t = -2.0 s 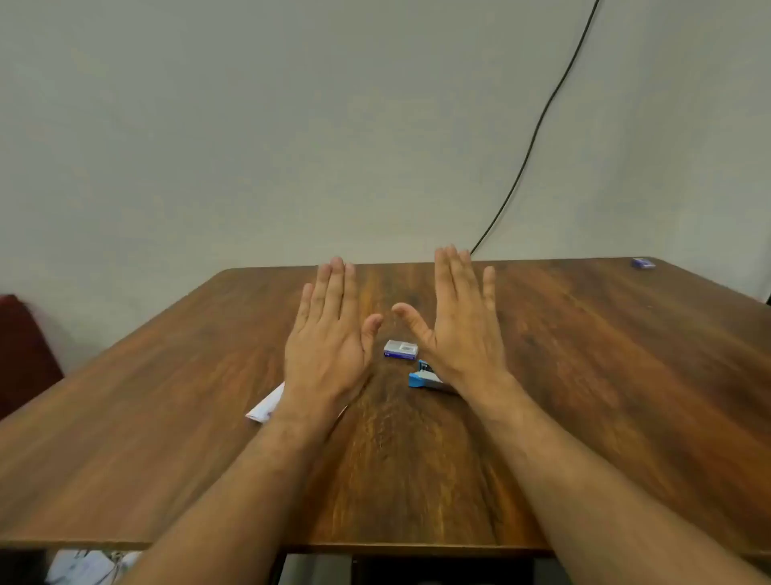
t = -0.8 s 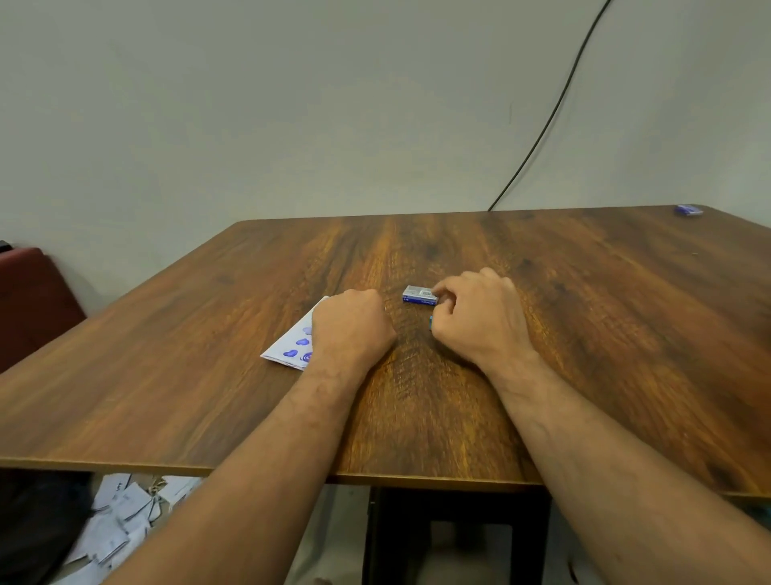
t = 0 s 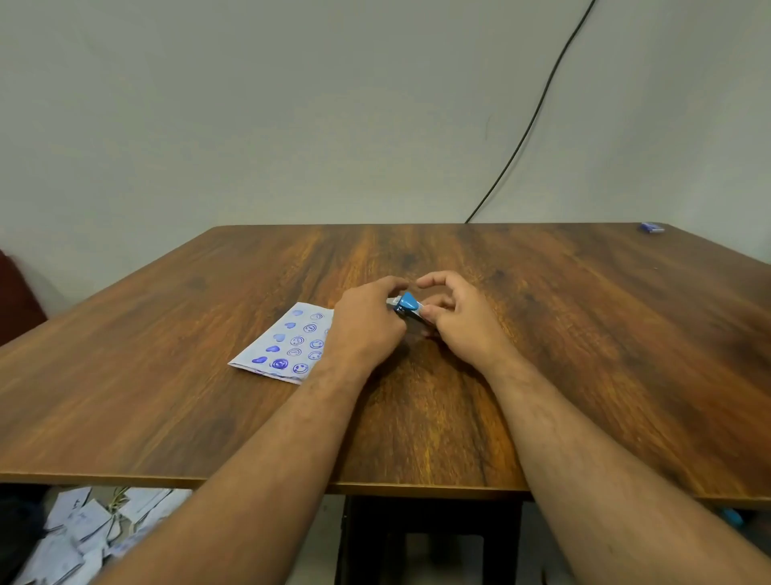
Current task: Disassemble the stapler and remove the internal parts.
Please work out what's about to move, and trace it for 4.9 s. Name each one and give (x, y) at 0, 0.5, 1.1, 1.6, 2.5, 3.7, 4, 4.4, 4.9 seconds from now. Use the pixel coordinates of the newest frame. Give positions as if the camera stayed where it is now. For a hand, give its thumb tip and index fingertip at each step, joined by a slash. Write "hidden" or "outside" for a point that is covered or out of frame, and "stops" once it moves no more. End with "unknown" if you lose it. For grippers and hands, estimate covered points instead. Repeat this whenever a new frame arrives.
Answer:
blue and metal stapler: (410, 306) (426, 309) (421, 307) (427, 312) (441, 321) (441, 319) (441, 320) (437, 319) (432, 319)
left hand: (390, 313)/(408, 281) (408, 306)/(416, 298) (406, 309)/(409, 303) (404, 317)/(412, 318) (402, 324)/(410, 310) (400, 330)/(398, 309) (401, 332)/(402, 315) stops
right hand: (425, 309)/(418, 285) (422, 307)/(418, 305) (419, 311)/(415, 293) (422, 303)/(422, 287) (476, 307)/(468, 288) (399, 306)/(414, 315) (410, 310)/(414, 315) (424, 314)/(411, 315) (422, 312)/(417, 313)

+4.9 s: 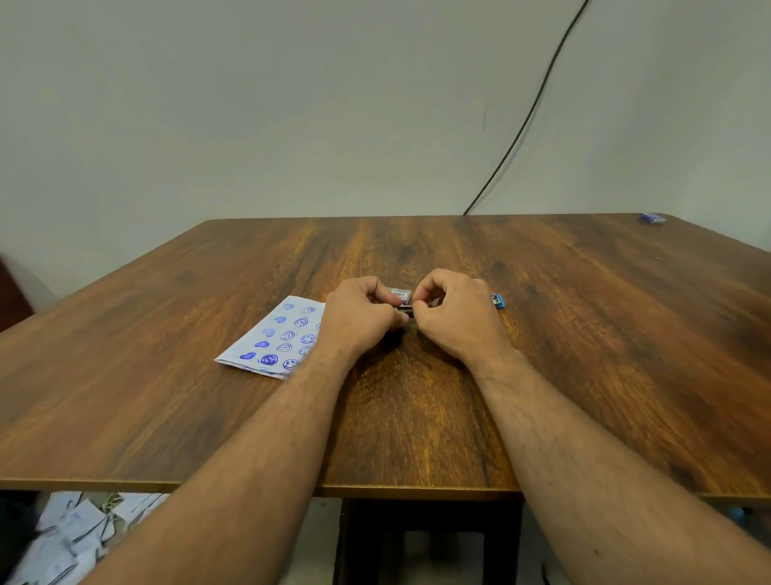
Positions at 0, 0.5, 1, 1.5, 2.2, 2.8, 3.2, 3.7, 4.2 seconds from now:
left hand: (404, 319)/(399, 309) (402, 320)/(397, 307) (401, 320)/(393, 297) (384, 316)/(380, 278) (375, 293)/(376, 272) (374, 281)/(382, 274) (375, 286)/(377, 276) (371, 290)/(373, 270) (369, 290)/(378, 272)
right hand: (420, 301)/(415, 303) (436, 299)/(419, 299) (443, 304)/(409, 293) (428, 308)/(389, 292) (434, 303)/(395, 290) (433, 294)/(405, 275) (435, 300)/(395, 285) (433, 299)/(403, 293) (432, 300)/(401, 294)

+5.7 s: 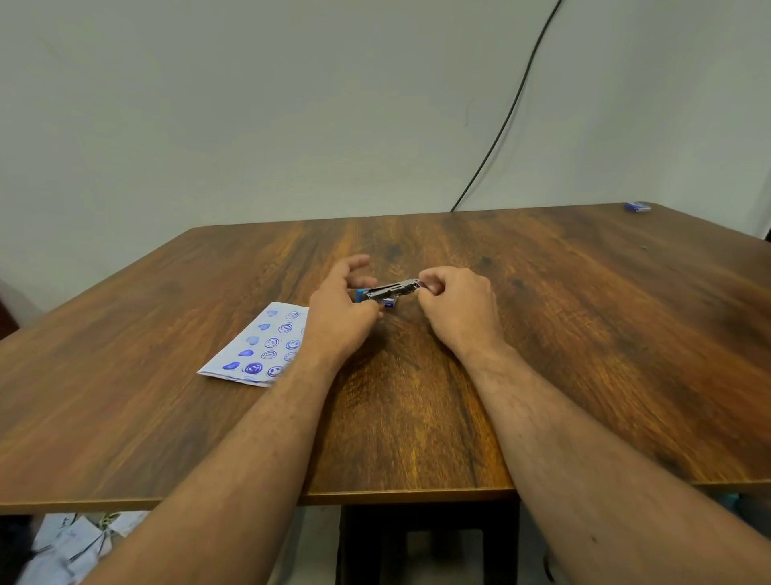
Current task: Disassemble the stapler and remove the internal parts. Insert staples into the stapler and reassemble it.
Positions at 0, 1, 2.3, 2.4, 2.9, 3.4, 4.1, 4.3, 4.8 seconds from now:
blue and metal stapler: (407, 287) (406, 294) (409, 311) (398, 309) stops
small blue and white staple box: (384, 302) (384, 302) (384, 302) (384, 302) (378, 298) (359, 287) (369, 274) (370, 274) (373, 288)
left hand: (377, 310)/(385, 268) (377, 301)/(391, 293) (365, 308)/(379, 281) (368, 314)/(385, 273) (366, 300)/(382, 274) (369, 292)/(377, 280) (381, 293)/(370, 252) (372, 293)/(363, 257) (362, 300)/(378, 273)
right hand: (424, 284)/(416, 286) (415, 281)/(415, 274) (441, 289)/(425, 288) (426, 293)/(412, 300) (391, 319)/(393, 319) (401, 304)/(398, 303) (422, 308)/(408, 310) (417, 311)/(400, 308) (409, 321)/(398, 324)

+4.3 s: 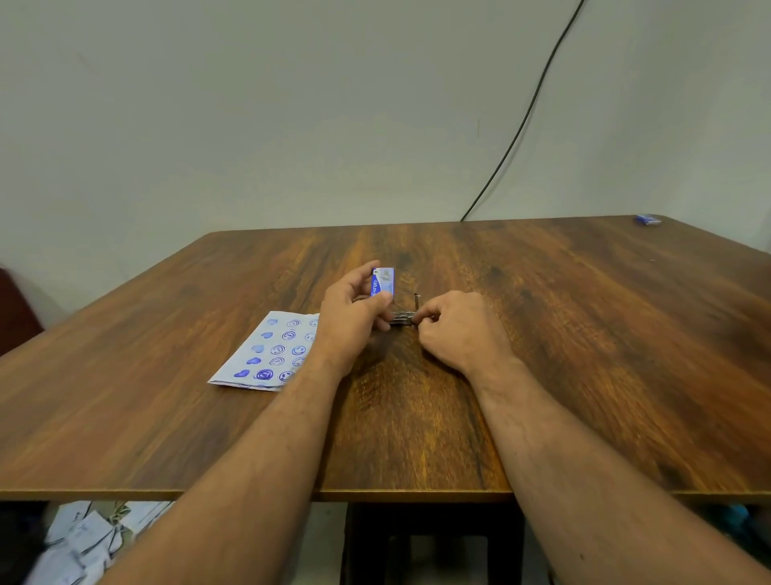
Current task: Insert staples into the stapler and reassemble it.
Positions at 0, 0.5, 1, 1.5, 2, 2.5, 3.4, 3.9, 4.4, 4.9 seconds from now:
small blue and white staple box: (382, 283) (385, 297) (400, 300) (404, 304) (403, 308) (400, 308) (394, 300) (394, 303) (395, 309) (397, 314)
left hand: (383, 300)/(375, 265) (373, 307)/(389, 281) (381, 308)/(409, 288) (387, 315)/(408, 292) (381, 312)/(407, 297) (409, 320)/(401, 294) (384, 296)/(376, 280) (382, 296)/(376, 281) (388, 301)/(387, 290) (389, 303)/(390, 294)
right hand: (426, 319)/(409, 316) (418, 329)/(407, 331) (453, 299)/(441, 301) (449, 302)/(429, 310) (427, 295)/(429, 321) (428, 307)/(443, 330) (439, 313)/(425, 303) (421, 301)/(415, 297) (403, 315)/(396, 309) (410, 324)/(399, 321)

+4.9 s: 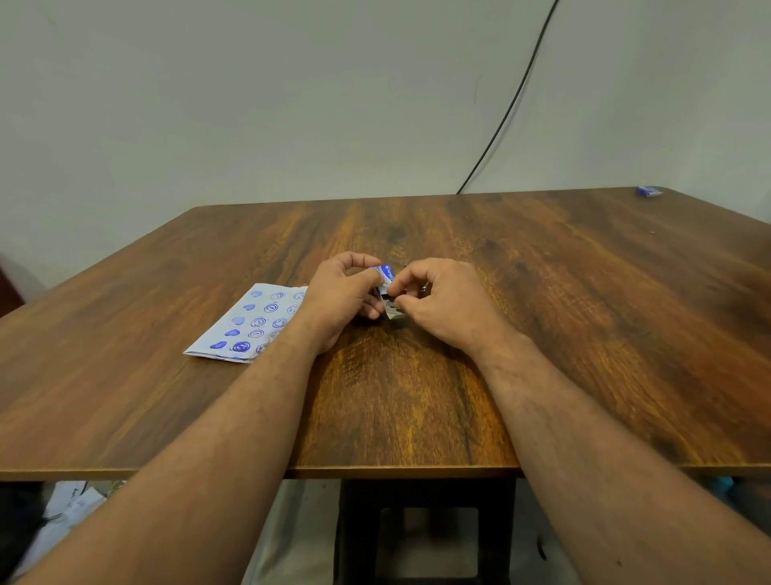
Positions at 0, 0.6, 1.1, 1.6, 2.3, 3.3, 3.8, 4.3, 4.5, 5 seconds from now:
small blue and white staple box: (387, 286) (388, 287) (386, 286) (385, 285) (387, 284) (381, 276) (380, 277) (377, 273) (373, 269) (383, 263)
left hand: (379, 277)/(380, 267) (381, 279)/(382, 269) (378, 280)/(379, 268) (378, 278)/(378, 266) (380, 278)/(380, 267) (367, 269)/(368, 256) (369, 270)/(373, 257) (365, 266)/(372, 255) (368, 267)/(372, 251) (383, 298)/(385, 241)
right hand: (400, 297)/(389, 294) (395, 304)/(389, 305) (395, 303)/(390, 303) (396, 304)/(392, 302) (398, 298)/(397, 301) (434, 274)/(434, 275) (452, 298)/(445, 275) (385, 290)/(394, 278) (383, 283)/(395, 280) (389, 286)/(392, 291)

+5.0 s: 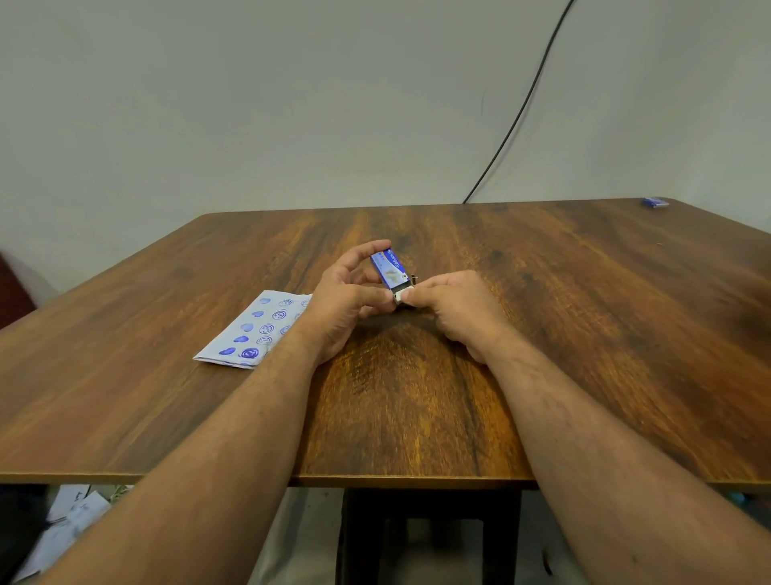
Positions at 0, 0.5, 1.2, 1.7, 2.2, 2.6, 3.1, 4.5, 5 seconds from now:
small blue and white staple box: (392, 271) (389, 267) (386, 287) (393, 286) stops
left hand: (390, 306)/(392, 250) (399, 288)/(385, 247) (394, 284)/(385, 269) (424, 290)/(427, 274) (423, 288)/(429, 280) (408, 276)/(415, 275) (403, 289)/(414, 276) (374, 305)/(383, 287) (382, 303)/(393, 293)
right hand: (396, 294)/(399, 299) (414, 278)/(413, 300) (449, 304)/(425, 284) (440, 296)/(437, 256) (427, 284)/(440, 254) (424, 279)/(415, 272) (421, 280)/(417, 273) (410, 291)/(404, 286) (404, 288)/(405, 286)

